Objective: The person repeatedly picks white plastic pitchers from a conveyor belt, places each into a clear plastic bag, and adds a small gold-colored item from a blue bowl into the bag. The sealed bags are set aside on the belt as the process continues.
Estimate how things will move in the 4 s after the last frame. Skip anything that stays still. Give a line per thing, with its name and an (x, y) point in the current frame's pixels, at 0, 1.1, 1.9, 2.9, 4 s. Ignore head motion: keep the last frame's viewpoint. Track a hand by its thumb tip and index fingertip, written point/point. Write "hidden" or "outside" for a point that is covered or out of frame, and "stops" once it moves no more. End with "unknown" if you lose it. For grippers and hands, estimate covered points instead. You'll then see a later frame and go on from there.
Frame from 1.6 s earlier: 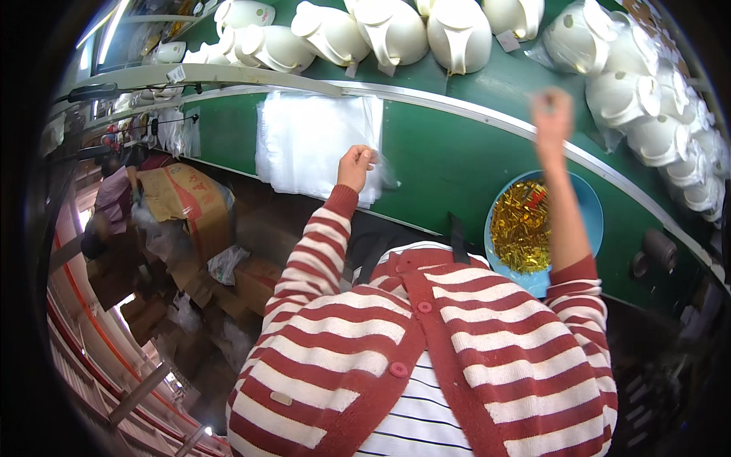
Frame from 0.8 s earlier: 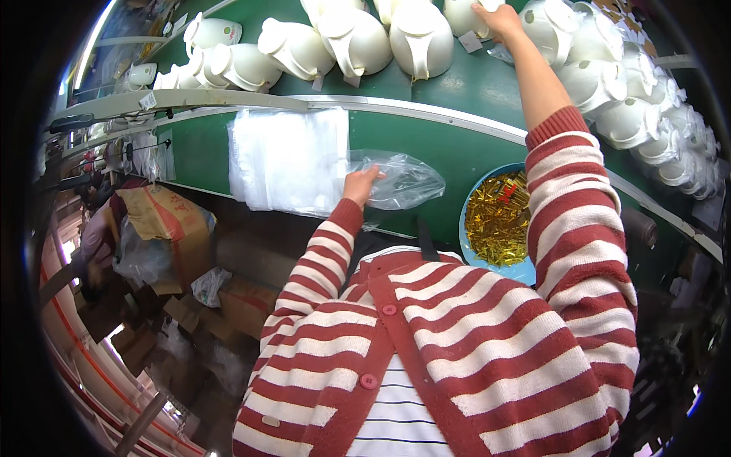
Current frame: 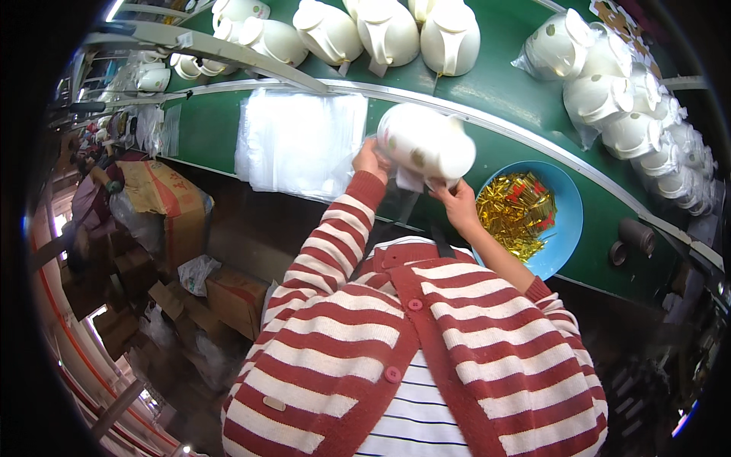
white plastic pitcher: (425, 143) (434, 131) (435, 171) (437, 162) (430, 161)
clear plastic bag: (397, 160) (414, 137) (439, 171) (437, 165) (430, 163)
left hand: (373, 133)/(382, 136) (406, 167)/(395, 171) (370, 148)/(355, 107) (427, 172)/(436, 161) (421, 170)/(419, 168)
right hand: (437, 183)/(436, 172) (431, 155)/(422, 155) (529, 183)/(542, 162) (455, 167)/(452, 151) (457, 230)/(466, 223)

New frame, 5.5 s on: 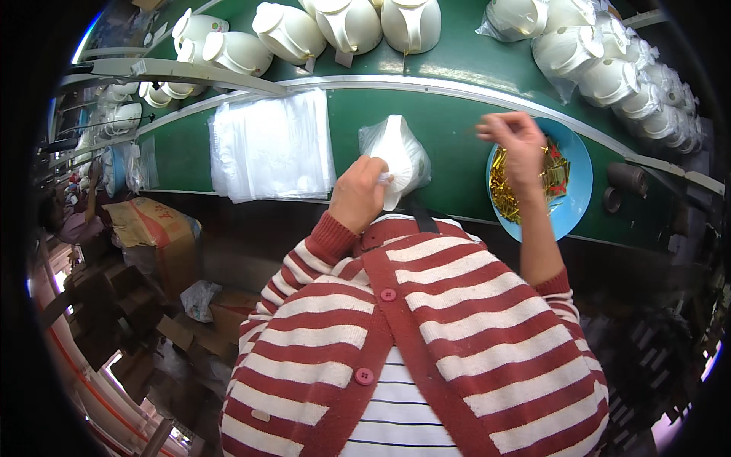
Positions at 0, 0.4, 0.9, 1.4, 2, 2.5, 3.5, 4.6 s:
white plastic pitcher: (395, 158) (386, 154) (387, 156) (388, 154) (386, 154) (395, 160) (527, 35) (519, 35)
white plastic pitcher: (410, 23) (410, 23) (410, 23) (410, 23) (410, 23) (410, 23) (410, 23) (426, 22)
clear plastic bag: (395, 158) (386, 152) (385, 154) (387, 152) (384, 151) (393, 158) (526, 38) (520, 40)
clear plastic bag: hidden hidden hidden hidden hidden hidden (277, 143) (386, 156)
gold twist tie: (484, 128) (395, 166) (395, 164) (380, 174) (398, 169) hidden hidden hidden
left hand: (385, 179)/(383, 173) (384, 177)/(387, 171) (384, 171)/(384, 164) (382, 163)/(380, 162) (393, 176)/(392, 168) (392, 170)/(388, 160) (317, 140)/(316, 142) (367, 138)/(373, 153)
right hand: (492, 121)/(493, 121) (401, 171)/(402, 168) (402, 167)/(403, 163) (392, 182)/(387, 174) (402, 164)/(407, 176) (415, 149)/(404, 136) (535, 56)/(545, 68) outside

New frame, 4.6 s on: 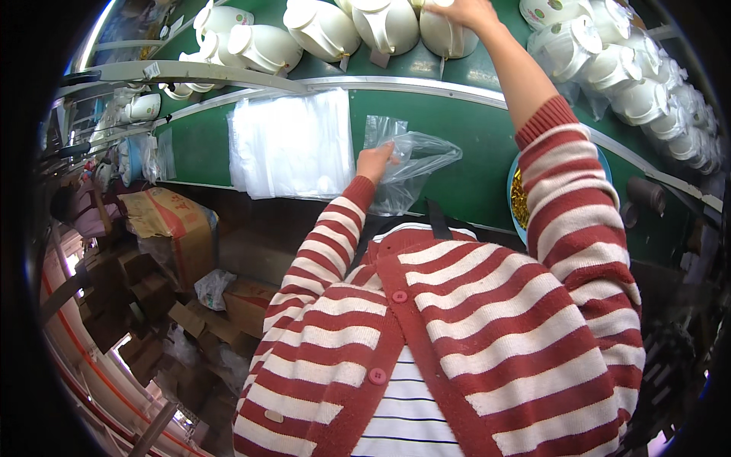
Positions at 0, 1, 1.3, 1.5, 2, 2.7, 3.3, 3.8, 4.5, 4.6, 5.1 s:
white plastic pitcher: (449, 29) (404, 152) (419, 139) (436, 125) (401, 156) (397, 152) (397, 159) (447, 203) (443, 149) (452, 154) (446, 159)
clear plastic bag: (408, 162) (371, 144) (378, 140) (408, 127) (410, 148) (397, 149) (399, 154) (448, 203) (446, 150) (456, 155) (448, 160)
left hand: (389, 144)/(394, 159) (376, 133)/(375, 124) (400, 151)/(396, 137) (411, 166)/(407, 161) (345, 123)/(341, 115) (450, 159)/(449, 146) (456, 166)/(452, 149) (440, 217)/(448, 213) (445, 168)/(433, 166) (446, 170)/(435, 168) (430, 187)/(427, 178)
right hand: (432, 3)/outside (450, 184)/(433, 146) (443, 140)/(466, 133) (456, 129)/(476, 131) (473, 172)/(493, 158) (447, 153)/(440, 138) (455, 160)/(453, 154) (387, 162)/(397, 166) (552, 180)/(554, 183) (563, 184)/(571, 180) (584, 149)/(584, 150)

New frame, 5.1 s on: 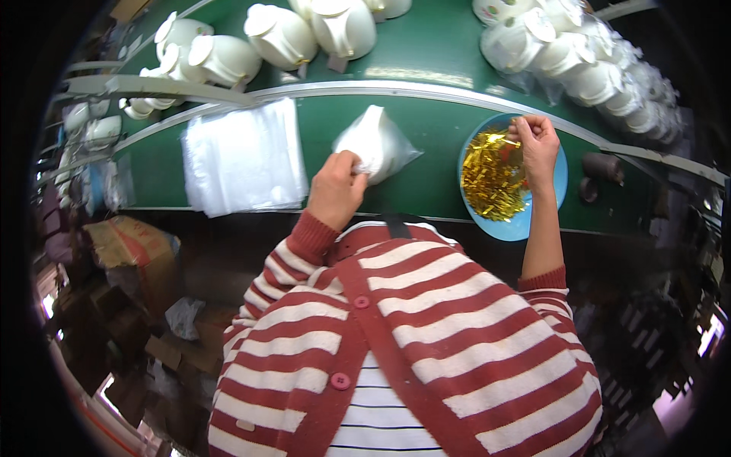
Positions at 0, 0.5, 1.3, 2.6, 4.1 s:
white plastic pitcher: (375, 146) (358, 147) (365, 145) (368, 154) outside
clear plastic bag: (376, 146) (358, 146) (367, 145) (369, 154) outside
gold twist tie: (507, 126) (363, 161) (347, 164) hidden hidden
left hand: (361, 174)/(356, 165) (354, 173)/(357, 167) (353, 156)/(348, 161) (374, 175)/(367, 160) (324, 159)/(332, 160)
right hand: (517, 121)/(518, 123) (370, 162)/(372, 158) (354, 191)/(347, 183) (387, 138)/(370, 125) (331, 150)/(348, 142)

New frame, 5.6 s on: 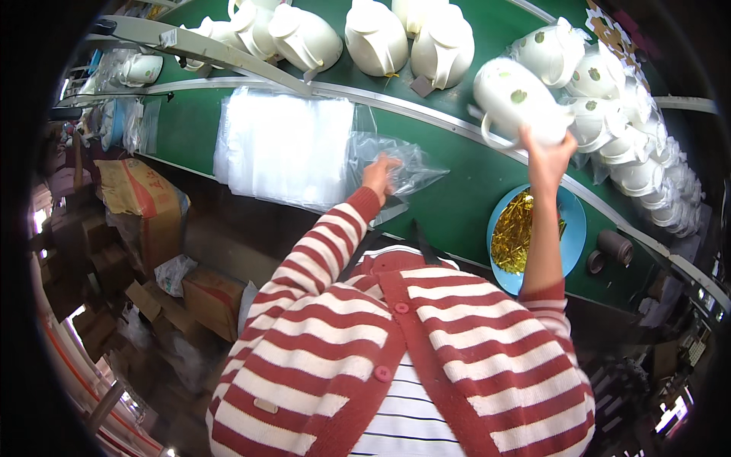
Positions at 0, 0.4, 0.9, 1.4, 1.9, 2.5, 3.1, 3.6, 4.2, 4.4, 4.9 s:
white plastic pitcher: (520, 103) (431, 166) (393, 200) (453, 166) (423, 206) (436, 196) (432, 198) (447, 247) (440, 194) (440, 182) (427, 187)
clear plastic bag: (396, 168) (374, 174) (373, 163) (439, 167) (431, 198) (446, 193) (436, 199) (453, 262) (445, 203) (446, 187) (432, 186)
left hand: (383, 153)/(400, 165) (395, 154)/(405, 149) (390, 170)/(390, 166) (407, 207)/(413, 197) (382, 143)/(388, 134) (425, 169)/(429, 168) (447, 194)/(449, 172) (423, 266)/(434, 274) (418, 194)/(419, 191) (416, 197)/(421, 192) (399, 197)/(408, 186)
right hand: (519, 120)/(550, 115) (462, 194)/(475, 179) (428, 236)/(420, 196) (453, 176)/(490, 174) (497, 193)/(508, 181) (454, 198)/(467, 153) (448, 193)/(446, 181) (378, 208)/(370, 207) (441, 241)/(448, 249) (547, 205)/(552, 202) (526, 190)/(524, 183)

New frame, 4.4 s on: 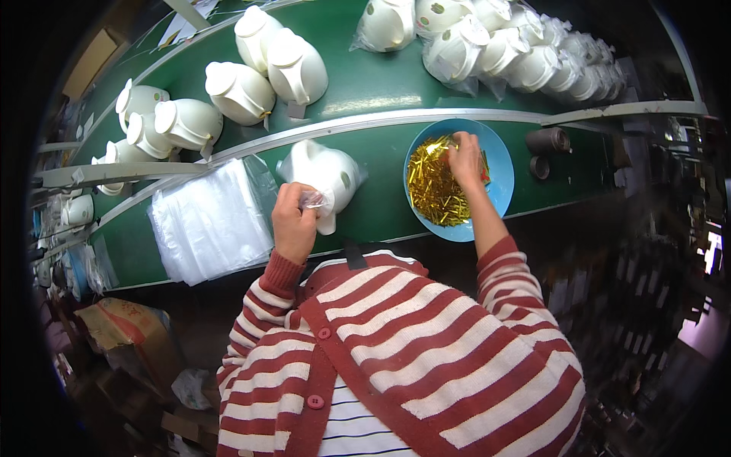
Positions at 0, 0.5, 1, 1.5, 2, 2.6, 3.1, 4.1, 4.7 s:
white plastic pitcher: (323, 179) (317, 190) (312, 194) (313, 190) (309, 189) (311, 188) (347, 147) (406, 52) (406, 52)
clear plastic bag: (322, 179) (314, 186) (309, 189) (310, 186) (306, 186) (309, 184) (348, 151) (403, 55) (403, 55)
clear plastic bag: (262, 189) (262, 189) (262, 189) (262, 189) (262, 189) (262, 189) (262, 189) (285, 202) (301, 210)
gold twist tie: hidden (396, 138) (311, 199) (310, 202) (317, 203) (308, 209) hidden hidden hidden
left hand: (312, 204)/(313, 197) (302, 213)/(303, 199) (303, 203)/(301, 200) (305, 202)/(304, 200) (311, 207)/(312, 196) (309, 198)/(298, 196) (243, 206)/(230, 201) (275, 208)/(278, 208) (284, 210)/(281, 209)
right hand: (454, 144)/(457, 139) (412, 141)/(409, 136) (321, 199)/(314, 193) (320, 200)/(317, 195) (319, 194)/(321, 201) (318, 217)/(311, 210) (391, 137)/(386, 129) (303, 186)/(314, 157) (322, 121)/(336, 120)

